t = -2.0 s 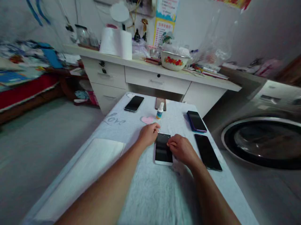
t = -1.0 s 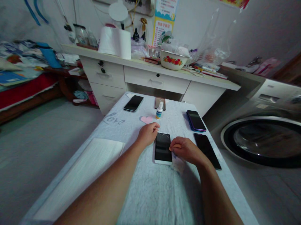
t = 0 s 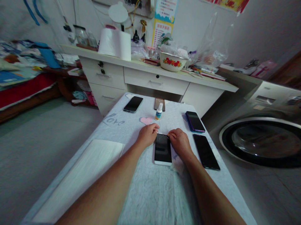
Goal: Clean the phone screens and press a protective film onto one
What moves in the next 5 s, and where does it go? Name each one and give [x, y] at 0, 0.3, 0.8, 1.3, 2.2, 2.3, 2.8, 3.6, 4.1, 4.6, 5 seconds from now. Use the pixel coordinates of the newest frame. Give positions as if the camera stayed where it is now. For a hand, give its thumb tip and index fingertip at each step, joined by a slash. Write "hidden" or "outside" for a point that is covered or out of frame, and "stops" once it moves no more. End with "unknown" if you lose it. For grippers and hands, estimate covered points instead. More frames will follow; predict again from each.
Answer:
right hand: [170, 134]/[168, 135] [169, 133]/[167, 134] [162, 132]/[159, 134] [163, 132]/[160, 134] [158, 133]/[156, 136] [159, 133]/[157, 135] [157, 137]/[155, 139] [162, 136]/[160, 138] [160, 135]/[158, 138] [159, 143]/[156, 146] [158, 149]/[156, 153]

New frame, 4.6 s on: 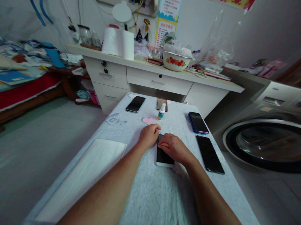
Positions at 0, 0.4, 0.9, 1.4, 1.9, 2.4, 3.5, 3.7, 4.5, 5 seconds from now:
right hand: [161, 144]/[159, 147] [161, 150]/[158, 154] [165, 138]/[163, 140] [167, 138]/[165, 140] [165, 147]/[161, 150] [166, 148]/[163, 151] [169, 139]/[167, 140] [172, 137]/[170, 139] [165, 141]/[163, 143] [164, 149]/[160, 152]

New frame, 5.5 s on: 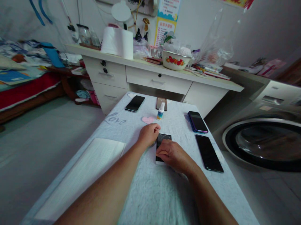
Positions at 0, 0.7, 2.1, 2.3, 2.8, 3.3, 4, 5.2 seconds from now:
right hand: [158, 154]/[156, 157] [166, 151]/[162, 154] [166, 143]/[163, 144] [169, 140]/[166, 141] [172, 135]/[169, 136] [173, 144]/[170, 146] [172, 143]/[170, 144] [172, 146]/[169, 148]

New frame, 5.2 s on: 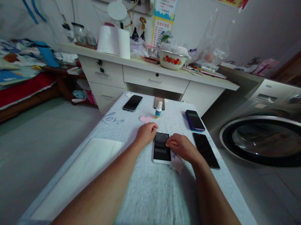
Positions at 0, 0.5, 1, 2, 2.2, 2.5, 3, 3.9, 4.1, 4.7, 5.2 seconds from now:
right hand: [169, 144]/[167, 146] [164, 148]/[161, 151] [166, 141]/[163, 143] [159, 134]/[157, 137] [157, 137]/[155, 139] [157, 145]/[154, 147] [158, 150]/[155, 153] [159, 149]/[156, 152] [157, 153]/[155, 156] [155, 153]/[154, 157] [158, 159]/[156, 166]

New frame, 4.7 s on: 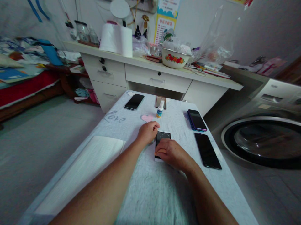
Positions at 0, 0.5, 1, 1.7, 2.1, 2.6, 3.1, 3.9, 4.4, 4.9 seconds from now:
right hand: [157, 152]/[155, 156] [159, 158]/[157, 165] [162, 158]/[159, 164] [168, 158]/[165, 164] [170, 159]/[167, 164] [155, 157]/[155, 162] [161, 161]/[157, 164] [163, 155]/[159, 156] [158, 151]/[157, 157] [163, 153]/[160, 157]

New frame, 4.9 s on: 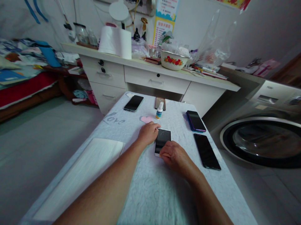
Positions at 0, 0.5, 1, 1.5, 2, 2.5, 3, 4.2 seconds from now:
right hand: [163, 155]/[160, 158] [173, 156]/[170, 159] [169, 155]/[165, 159] [157, 154]/[156, 159] [168, 156]/[164, 160] [174, 157]/[170, 161] [172, 150]/[169, 152] [170, 145]/[167, 146]

